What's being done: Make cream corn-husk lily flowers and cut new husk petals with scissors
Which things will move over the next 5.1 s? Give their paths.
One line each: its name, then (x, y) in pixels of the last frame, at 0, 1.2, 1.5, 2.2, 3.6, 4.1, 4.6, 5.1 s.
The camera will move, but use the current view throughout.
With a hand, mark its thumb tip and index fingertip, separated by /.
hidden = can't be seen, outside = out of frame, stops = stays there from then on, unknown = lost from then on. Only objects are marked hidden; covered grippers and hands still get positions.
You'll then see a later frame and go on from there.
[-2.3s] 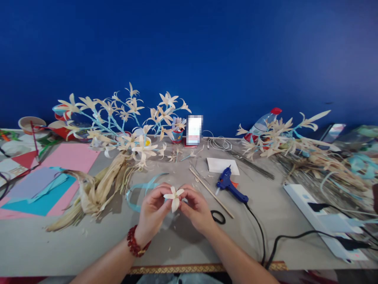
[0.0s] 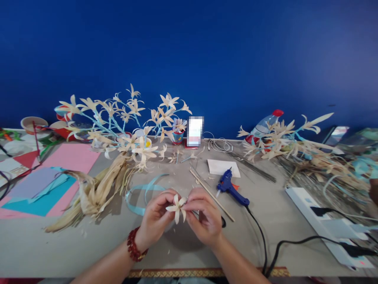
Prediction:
right hand: (188, 210)/(183, 209) (178, 210)/(178, 212) (179, 209)/(180, 213) (179, 209)/(184, 215) (179, 212)/(180, 214) (178, 213)/(179, 215) (183, 204)/(181, 205) (197, 191)/(193, 189)

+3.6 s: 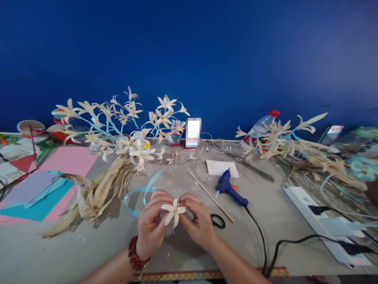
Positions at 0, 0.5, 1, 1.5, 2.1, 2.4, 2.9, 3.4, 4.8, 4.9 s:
cream corn-husk lily flower: (175, 211) (174, 211) (173, 210) (175, 208) (182, 213) (183, 214) (169, 193) (173, 194) (167, 190) (169, 191)
left hand: (174, 212)/(180, 209) (174, 213)/(180, 209) (173, 210)/(178, 209) (174, 208)/(178, 209) (177, 211)/(182, 213) (179, 211)/(183, 214) (171, 194)/(173, 194) (175, 195)/(177, 192) (169, 191)/(170, 191) (170, 192)/(171, 191)
right hand: (177, 214)/(178, 216) (177, 215)/(178, 217) (182, 206)/(180, 207) (196, 193)/(192, 191) (191, 199)/(185, 207) (185, 206)/(187, 207) (189, 191)/(186, 194) (178, 202)/(180, 198) (203, 182)/(204, 196) (190, 188)/(190, 192)

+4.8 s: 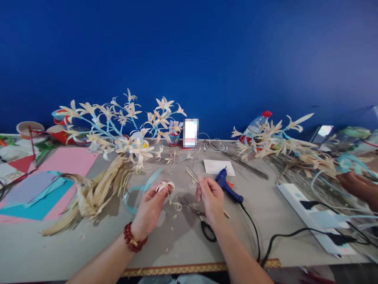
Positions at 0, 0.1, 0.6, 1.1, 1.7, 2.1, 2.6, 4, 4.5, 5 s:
cream corn-husk lily flower: (165, 187) (167, 188) (167, 188) (171, 193) (175, 196) (176, 195) (176, 195) (176, 191) (180, 189) (194, 176)
left hand: (167, 188)/(168, 188) (168, 189)/(169, 188) (169, 189)/(170, 187) (172, 195)/(173, 196) (175, 197)/(178, 199) (175, 199)/(178, 200) (175, 198)/(178, 200) (175, 196)/(174, 188) (178, 199)/(178, 198) (173, 193)/(174, 202)
right hand: (200, 179)/(201, 192) (188, 185)/(188, 188) (176, 198)/(173, 198) (178, 202)/(182, 185) (184, 199)/(179, 195) (184, 199)/(179, 194) (184, 198)/(178, 193) (179, 194)/(180, 196) (180, 195)/(180, 194) (192, 183)/(195, 186)

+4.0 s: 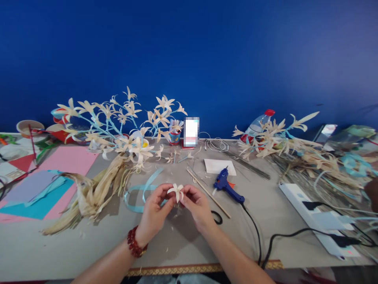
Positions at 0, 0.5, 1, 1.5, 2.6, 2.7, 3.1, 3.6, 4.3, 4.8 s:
cream corn-husk lily flower: (177, 191) (181, 189) (195, 176) (191, 180) (179, 197) (177, 202) (174, 196) (169, 193) (167, 210) (163, 201)
left hand: (175, 196)/(174, 188) (178, 199)/(178, 198) (173, 193)/(174, 202) (174, 194)/(174, 184) (179, 206)/(179, 200) (177, 207)/(178, 204) (176, 207)/(175, 205) (175, 203)/(172, 206) (172, 213)/(172, 209) (174, 205)/(171, 205)
right hand: (179, 195)/(180, 197) (181, 196)/(181, 194) (193, 183)/(195, 186) (186, 187)/(186, 187) (181, 207)/(184, 211) (181, 211)/(184, 215) (179, 215)/(182, 219) (177, 214)/(180, 217) (176, 212)/(180, 216) (180, 208)/(180, 211)

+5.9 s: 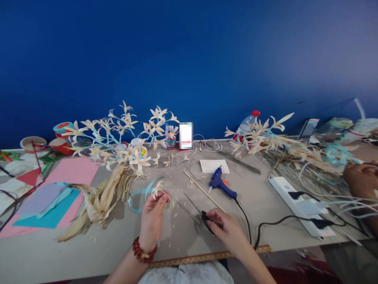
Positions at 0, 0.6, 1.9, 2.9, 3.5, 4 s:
cream corn-husk lily flower: (157, 190) (160, 195) (169, 197) (180, 202) (186, 201) (179, 192)
black-handled scissors: (203, 215) (185, 226) (200, 217) (215, 215) stops
left hand: (165, 196)/(164, 195) (169, 196)/(167, 196) (175, 202)/(175, 200) (179, 209)/(184, 208) (184, 208)/(187, 210) (176, 202)/(180, 202)
right hand: (206, 221)/(207, 220) (189, 231)/(189, 236) (211, 229)/(208, 222) (182, 207)/(184, 207) (186, 204)/(190, 207) (223, 188)/(224, 180)

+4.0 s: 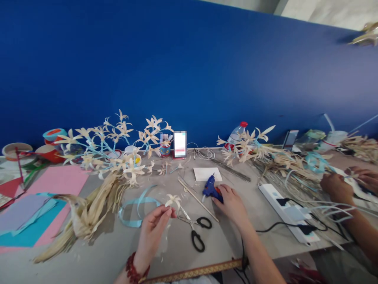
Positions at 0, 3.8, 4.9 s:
cream corn-husk lily flower: (173, 201) (169, 197) (120, 216)
blue hot glue gun: (212, 190) (193, 226) (213, 188)
left hand: (169, 211)/(173, 211) (169, 208)/(171, 213) (125, 223)/(128, 222)
right hand: (216, 196)/(217, 188) (191, 230)/(192, 232) (192, 191)/(190, 187)

